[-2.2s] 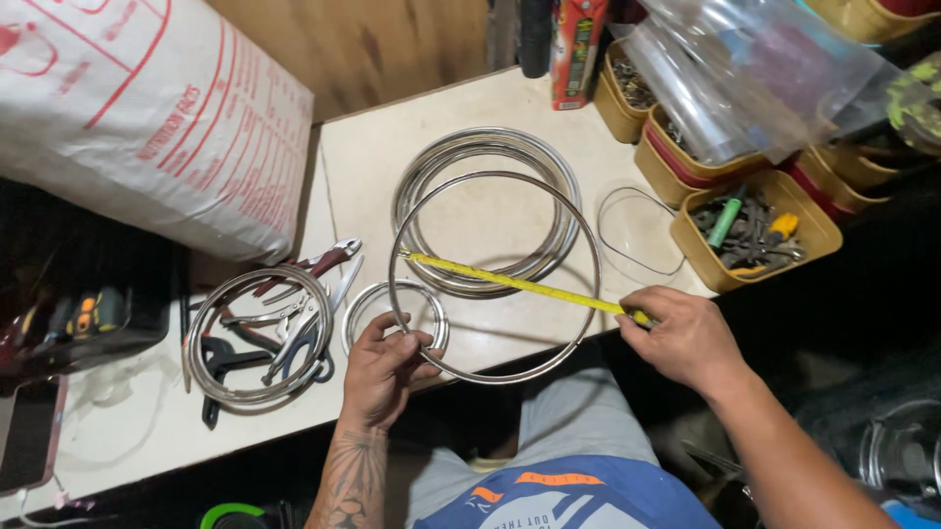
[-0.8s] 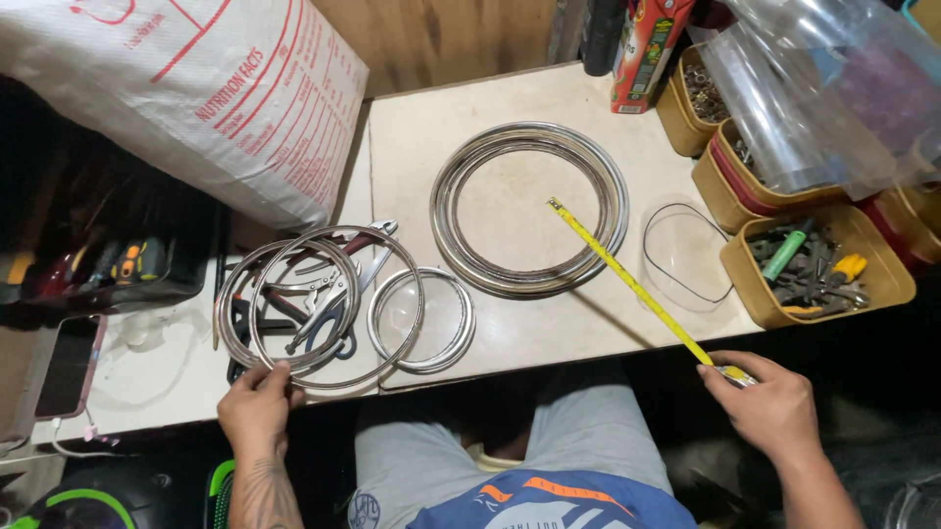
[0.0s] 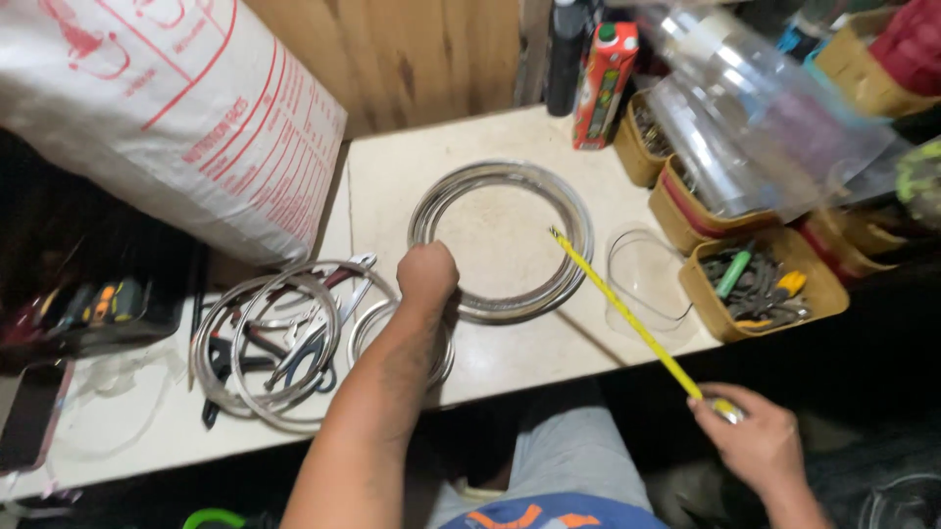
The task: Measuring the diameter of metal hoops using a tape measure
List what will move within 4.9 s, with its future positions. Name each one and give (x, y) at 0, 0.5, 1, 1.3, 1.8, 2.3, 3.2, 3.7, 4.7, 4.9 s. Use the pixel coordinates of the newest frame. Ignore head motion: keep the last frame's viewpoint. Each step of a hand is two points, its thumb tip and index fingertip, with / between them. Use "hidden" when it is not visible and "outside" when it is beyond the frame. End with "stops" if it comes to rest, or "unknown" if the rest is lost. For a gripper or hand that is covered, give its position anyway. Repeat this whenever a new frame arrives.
yellow tape measure: (640, 326) (672, 358) (655, 363) (647, 362) (633, 350) (544, 313) (522, 308) (558, 317) (621, 315) (651, 320)
steel hoop: (503, 242) (503, 242) (503, 242) (496, 243) (479, 233) (475, 280) (496, 296) (313, 328) (311, 346) (311, 346)
left hand: (438, 269)/(439, 267) (441, 250)/(446, 251) (445, 252)/(448, 250) (435, 239)/(421, 228) (421, 256)/(413, 242) (396, 341)/(384, 320) (411, 360)/(400, 333) (269, 415)/(254, 397) (437, 327)/(437, 306) (484, 308)/(489, 303)
right hand: (696, 404)/(703, 394) (722, 436)/(732, 430) (706, 439)/(716, 430) (701, 437)/(711, 425) (690, 427)/(697, 416) (632, 350)/(639, 346) (621, 334)/(625, 328) (644, 355)/(646, 345) (693, 383)/(697, 373) (718, 396)/(723, 384)

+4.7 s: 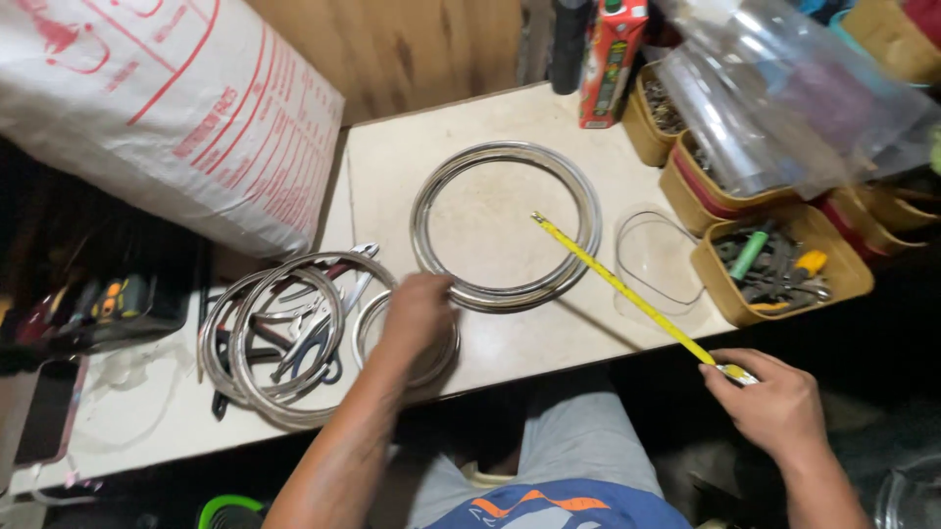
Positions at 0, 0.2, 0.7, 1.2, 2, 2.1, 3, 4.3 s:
yellow tape measure: (635, 298) (667, 303) (684, 315) (675, 308) (643, 307) (630, 300) (633, 300) (645, 313)
steel hoop: (506, 226) (506, 226) (505, 210) (505, 234) (471, 226) (470, 224) (506, 318) (504, 292)
left hand: (446, 314)/(445, 292) (493, 293)/(498, 288) (504, 283)/(494, 266) (487, 294)/(484, 282) (427, 298)/(417, 286) (422, 303)/(414, 290) (450, 377)/(441, 362) (486, 366)/(491, 383)
right hand: (710, 368)/(715, 356) (738, 380)/(743, 368) (749, 398)/(754, 386) (732, 390)/(739, 381) (712, 379)/(716, 366) (703, 371)/(708, 358) (703, 373)/(709, 363) (708, 389)/(715, 381)

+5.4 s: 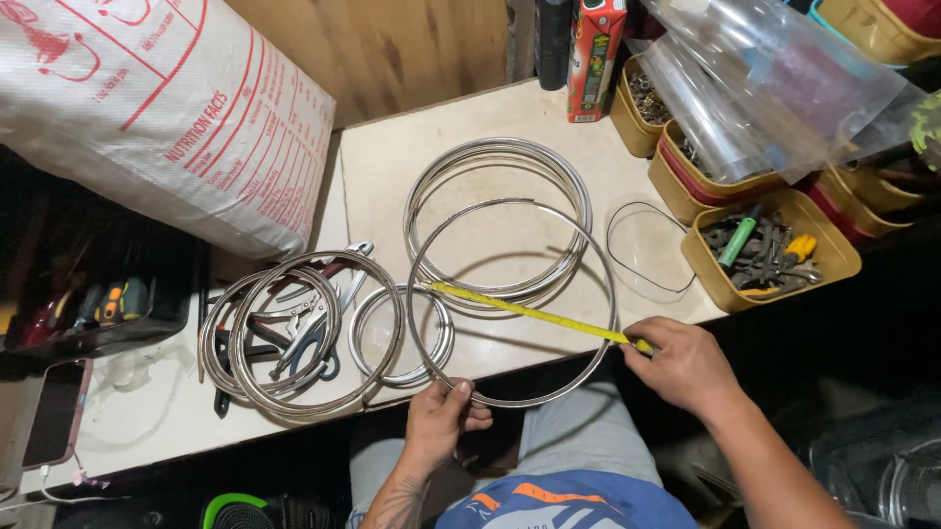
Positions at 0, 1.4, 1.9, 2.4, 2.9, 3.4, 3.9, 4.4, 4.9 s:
yellow tape measure: (538, 316) (525, 305) (524, 305) (546, 307) (583, 316) (608, 330) (601, 347) (556, 382) (529, 368)
left hand: (466, 384)/(470, 391) (463, 387)/(469, 389) (463, 386)/(469, 389) (461, 385)/(468, 386) (462, 382)/(467, 384) (481, 367)/(485, 375) (481, 373)/(481, 374) (501, 384)/(499, 375) (421, 341)/(422, 344)
right hand: (627, 346)/(630, 332) (623, 331)/(624, 319) (621, 331)/(624, 318) (623, 332)/(626, 316) (626, 331)/(629, 318) (648, 351)/(648, 338) (637, 368)/(638, 354) (593, 394)/(592, 382) (619, 405)/(621, 386)

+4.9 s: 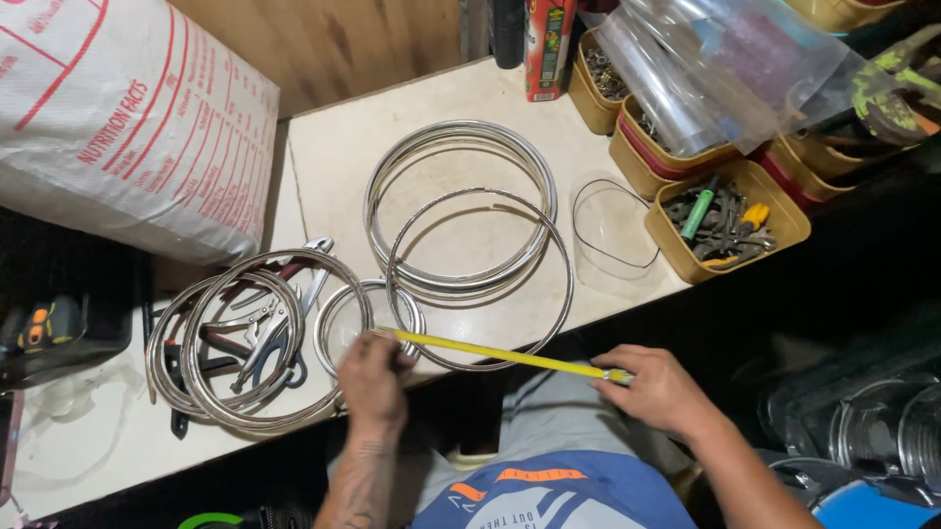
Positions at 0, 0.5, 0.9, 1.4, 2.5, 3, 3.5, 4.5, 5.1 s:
yellow tape measure: (503, 354) (548, 290) (553, 291) (534, 316) (523, 310) (519, 308) (517, 308) (524, 306) (526, 310)
left hand: (390, 336)/(391, 339) (414, 319)/(415, 333) (466, 367)/(478, 384) (476, 371)/(485, 387) (469, 376)/(476, 388) stops
right hand: (593, 382)/(594, 364) (658, 361)/(661, 355) (666, 351)/(667, 342) (649, 353)/(650, 343) (640, 333)/(642, 320) stops

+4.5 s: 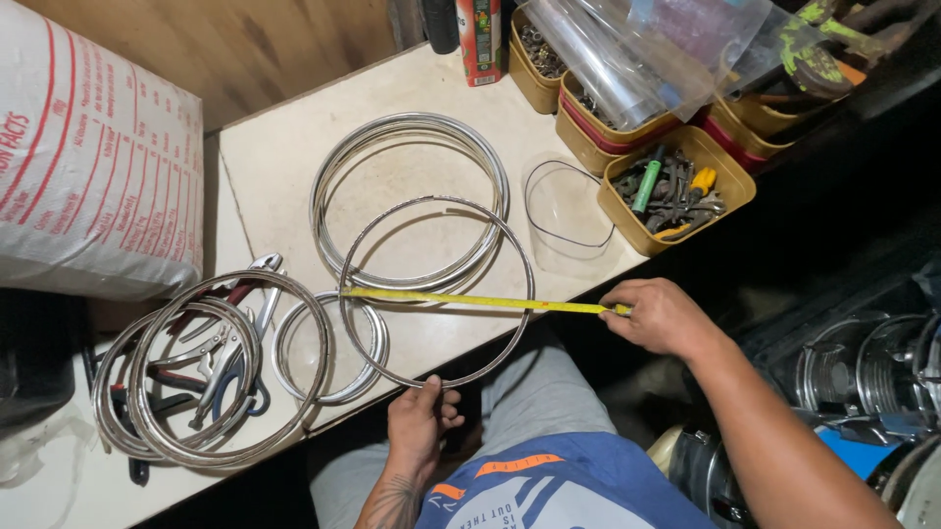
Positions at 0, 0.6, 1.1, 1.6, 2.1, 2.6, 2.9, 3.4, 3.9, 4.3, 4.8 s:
yellow tape measure: (485, 301) (488, 303) (484, 302) (484, 302) (487, 299) (511, 258) (504, 264) (506, 269) (535, 254) (551, 239) (565, 241)
steel hoop: (437, 291) (437, 292) (436, 290) (435, 291) (436, 293) (359, 290) (258, 353) (236, 363) stops
pair of thin beige hoops: hidden hidden hidden hidden hidden hidden hidden hidden hidden (410, 220) (398, 201)
left hand: (434, 377)/(444, 391) (435, 378)/(444, 391) (433, 378)/(444, 391) (434, 377)/(444, 393) (435, 379)/(448, 394) (380, 387)/(395, 391) (302, 429)/(320, 431) (290, 430)/(308, 431) (362, 414)/(378, 417) (418, 286)/(437, 309) (402, 263)/(421, 287)
right hand: (602, 313)/(602, 301) (604, 315)/(604, 304) (600, 313)/(600, 301) (599, 314)/(600, 302) (604, 313)/(603, 301) (629, 306)/(630, 295) (618, 306)/(617, 296) (618, 313)/(617, 301) (640, 308)/(642, 298) (657, 312)/(660, 301) (665, 319)/(667, 310)

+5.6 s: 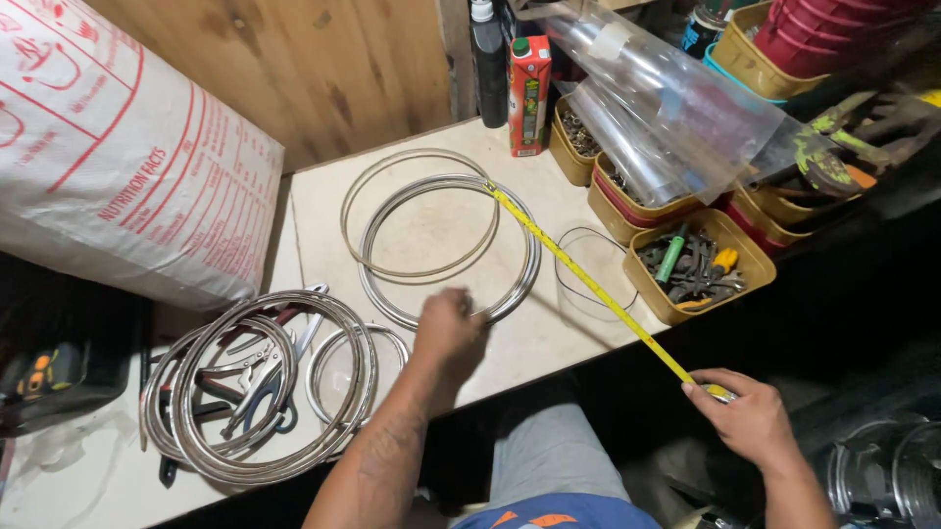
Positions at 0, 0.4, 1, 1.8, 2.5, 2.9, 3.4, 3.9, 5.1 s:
pair of thin beige hoops: (421, 215) (421, 215) (421, 215) (433, 226) (447, 241) (401, 170) (271, 180) (264, 182) (264, 182)
left hand: (482, 309)/(464, 301) (491, 336)/(484, 344) (488, 329)/(481, 331) (498, 296)/(482, 285) (471, 290)/(469, 282) (389, 164)/(365, 179) (215, 194)/(199, 198) (269, 242)/(249, 238) (379, 297)/(368, 280)

